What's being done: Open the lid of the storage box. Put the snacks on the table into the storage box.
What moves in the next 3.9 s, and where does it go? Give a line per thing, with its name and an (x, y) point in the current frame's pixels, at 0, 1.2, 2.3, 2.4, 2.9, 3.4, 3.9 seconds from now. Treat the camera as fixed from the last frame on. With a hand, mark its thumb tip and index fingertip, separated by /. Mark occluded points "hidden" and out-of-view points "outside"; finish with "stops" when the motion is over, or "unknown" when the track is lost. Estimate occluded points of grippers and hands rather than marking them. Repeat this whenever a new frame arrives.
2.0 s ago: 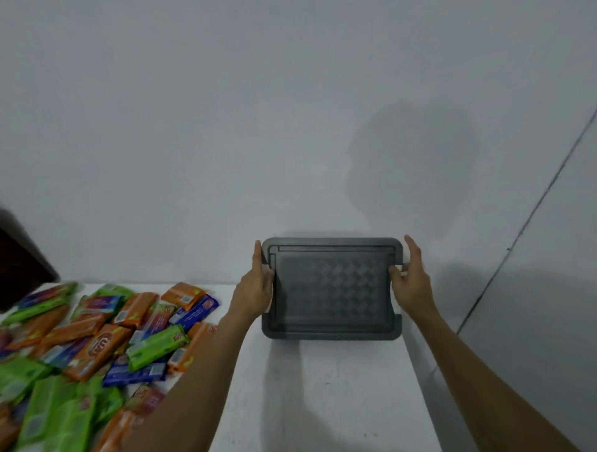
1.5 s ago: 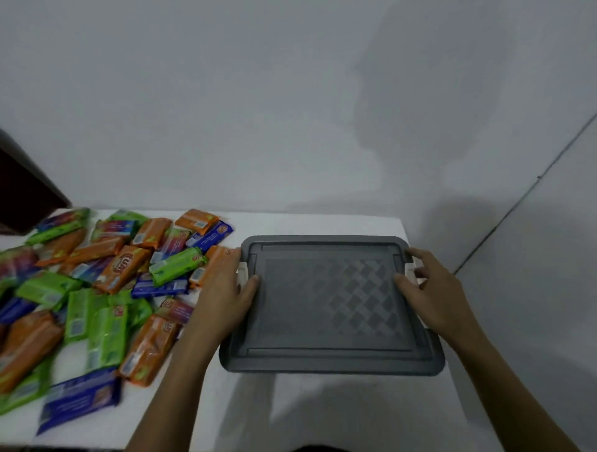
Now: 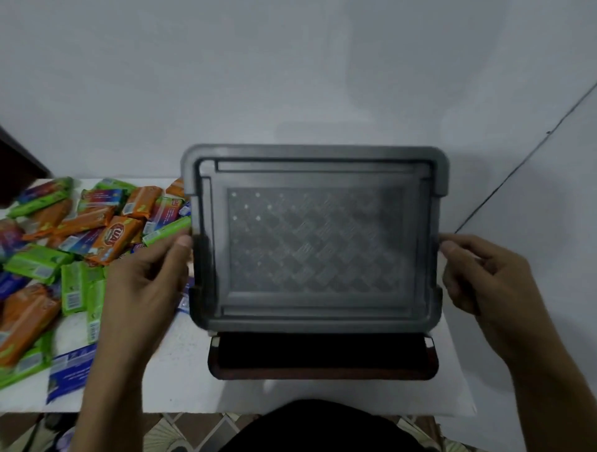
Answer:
gray plastic box lid: (315, 239) (324, 144) stops
brown storage box: (323, 352) (323, 352) (290, 332) (294, 334) (296, 322) stops
green snack packet: (168, 231) (168, 231) (168, 231) (168, 231) (168, 231) (167, 236) (195, 186)
green snack packet: (95, 309) (95, 309) (95, 309) (95, 309) (95, 309) (100, 310) (87, 235)
left hand: (183, 241)/(190, 222) (267, 159)/(270, 151) (187, 272)/(190, 252) (185, 270)/(190, 251) (142, 253)/(134, 236) (135, 283)/(102, 260) (110, 233)/(96, 202)
right hand: (449, 244)/(432, 238) (373, 154)/(374, 134) (332, 267)/(337, 246) (325, 263)/(339, 241) (195, 218)/(188, 201) (179, 245)/(163, 233) (207, 196)/(207, 180)

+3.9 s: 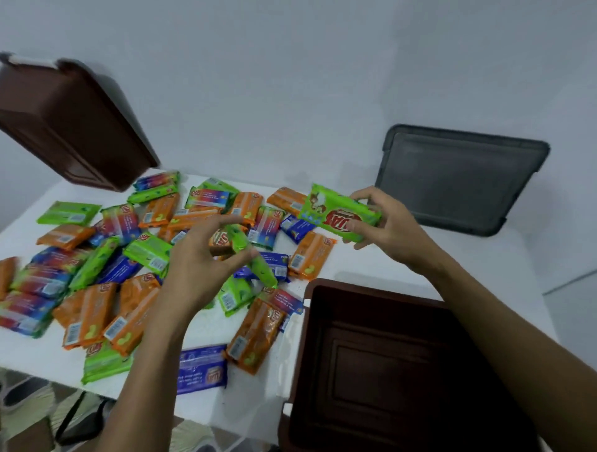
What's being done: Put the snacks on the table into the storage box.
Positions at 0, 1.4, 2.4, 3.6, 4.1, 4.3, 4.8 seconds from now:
green snack packet: (340, 213) (346, 342) (347, 351) stops
green snack packet: (251, 254) (334, 275) (410, 350) (401, 363) stops
orange snack packet: (287, 199) (287, 199) (287, 199) (283, 199) (346, 195) (391, 210) (370, 337)
orange snack packet: (220, 239) (220, 239) (220, 239) (226, 236) (253, 230) (286, 231) (328, 262)
left hand: (257, 250)/(247, 216) (315, 282)/(321, 250) (326, 293)/(328, 271) (233, 251)/(216, 228) (257, 223)/(244, 208) (276, 220)/(265, 193) (314, 262)/(312, 238)
right hand: (348, 225)/(350, 208) (371, 361)/(355, 338) (434, 356)/(418, 344) (290, 211)/(289, 198) (360, 189)/(356, 180) (413, 215)/(408, 205) (396, 345)/(376, 332)

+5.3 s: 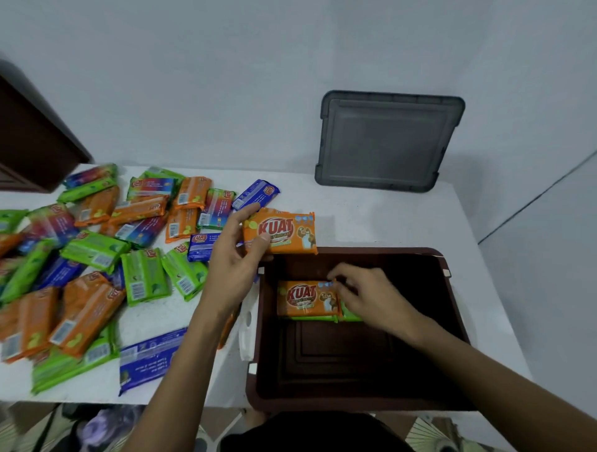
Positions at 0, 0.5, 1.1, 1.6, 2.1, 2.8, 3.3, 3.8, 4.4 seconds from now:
orange snack packet: (281, 232) (369, 288) (361, 299) (367, 308) stops
orange snack packet: (266, 226) (266, 226) (266, 226) (260, 234) (272, 218) (346, 263) (308, 295) (306, 303) (306, 303)
blue snack packet: (202, 247) (202, 247) (202, 247) (219, 245) (214, 229) (273, 223) (287, 242) (364, 274) (363, 296)
left hand: (267, 231)/(260, 204) (288, 260)/(290, 239) (279, 259)/(286, 243) (201, 261)/(212, 236) (193, 230)/(201, 222) (238, 226)/(244, 212) (258, 243)/(264, 224) (315, 266)/(322, 247) (263, 262)/(276, 255)
right hand: (334, 282)/(328, 279) (392, 293)/(386, 284) (357, 263)/(359, 263) (265, 247)/(245, 224) (273, 235)/(262, 217) (378, 257)/(358, 249) (325, 300)/(318, 281) (389, 274)/(383, 261) (369, 284)/(377, 270)

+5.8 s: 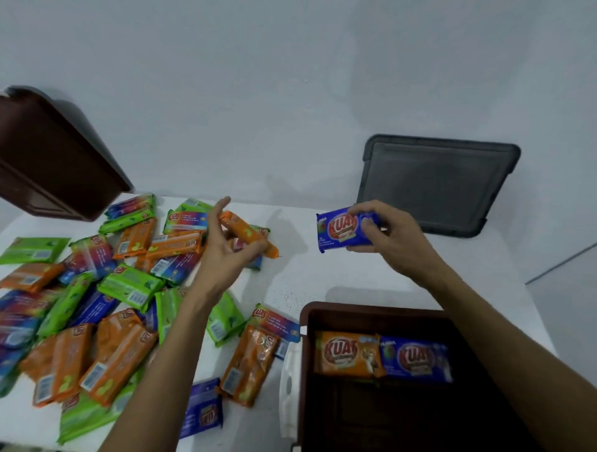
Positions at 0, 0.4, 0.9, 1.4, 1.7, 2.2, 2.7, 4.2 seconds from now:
blue snack packet: (347, 228) (393, 347) (350, 354) (352, 360) stops
orange snack packet: (248, 233) (301, 296) (321, 315) (436, 356) (419, 360) (413, 367) stops
green snack packet: (224, 318) (224, 318) (224, 318) (224, 318) (224, 318) (224, 318) (211, 307) (351, 345)
green snack packet: (169, 310) (169, 310) (169, 310) (169, 310) (169, 310) (169, 310) (181, 315) (308, 329)
left hand: (264, 243)/(229, 197) (315, 318)/(287, 269) (328, 339)/(304, 297) (357, 350)/(348, 310) (321, 337)/(320, 318) (197, 323)/(197, 307) (177, 300)/(170, 283) (291, 352)/(282, 314)
right hand: (361, 223)/(352, 215) (421, 348)/(405, 333) (376, 350)/(372, 328) (463, 363)/(451, 340) (439, 364)/(432, 344) (271, 328)/(265, 302) (213, 342)/(196, 316) (381, 360)/(365, 331)

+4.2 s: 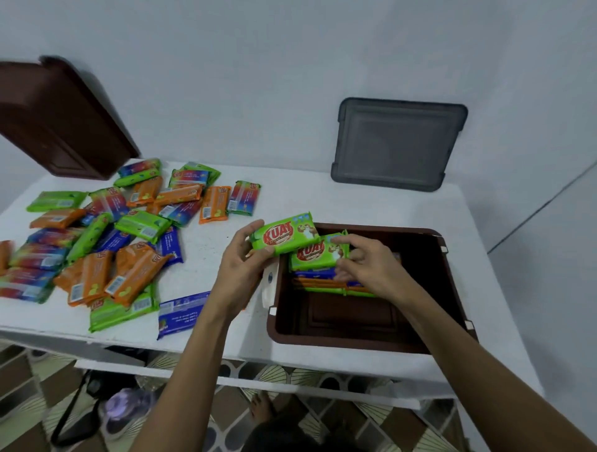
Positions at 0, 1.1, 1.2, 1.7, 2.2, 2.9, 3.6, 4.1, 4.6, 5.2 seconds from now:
green snack packet: (285, 234) (370, 259) (367, 260) (372, 260) stops
orange snack packet: (234, 280) (234, 280) (234, 280) (234, 280) (233, 267) (314, 270) (320, 301) stops
blue snack packet: (183, 313) (183, 313) (183, 313) (183, 313) (190, 311) (214, 261) (289, 258) (312, 261) (385, 304) (369, 310)
left hand: (270, 247)/(264, 222) (289, 253)/(294, 240) (288, 251)/(294, 240) (166, 288)/(169, 270) (187, 330)/(192, 287) (229, 275)/(208, 233) (283, 273)/(270, 238) (305, 279)/(297, 238) (309, 274)/(306, 250) (295, 271)/(299, 258)
right hand: (341, 259)/(331, 241) (387, 259)/(386, 248) (383, 261)/(386, 248) (217, 271)/(222, 245) (208, 296)/(218, 278) (331, 265)/(318, 255) (344, 303)/(333, 296) (348, 271)/(344, 259) (399, 302)/(394, 291) (370, 293)/(377, 287)

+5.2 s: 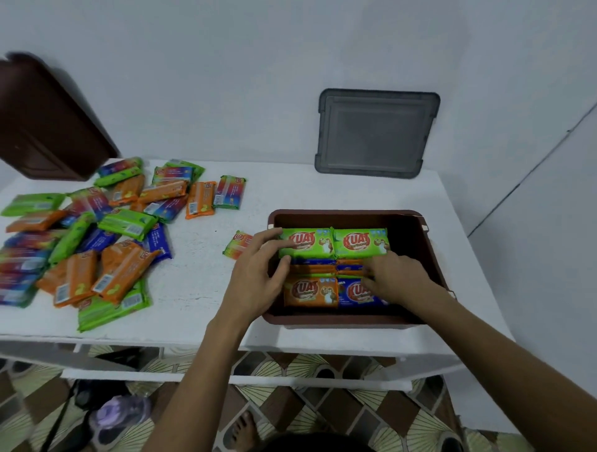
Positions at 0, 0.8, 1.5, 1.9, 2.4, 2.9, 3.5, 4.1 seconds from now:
rainbow snack packet: (229, 191) (228, 189) (228, 198) (301, 218) (311, 284) stops
orange snack packet: (125, 273) (138, 260) (142, 228) (229, 219) (271, 234) (310, 234) (368, 287) (340, 299)
left hand: (287, 256)/(290, 245) (149, 264)/(137, 243) (159, 235)/(148, 209) (219, 238)/(212, 209) (259, 248)/(251, 219) (293, 247)/(287, 213) (294, 262)/(297, 245) (249, 265)/(255, 254)
right hand: (360, 275)/(367, 269) (214, 208)/(212, 193) (236, 200)/(221, 184) (316, 214)/(306, 201) (330, 292)/(318, 279) (343, 246)/(338, 231) (383, 287)/(374, 280) (301, 243)/(304, 237)

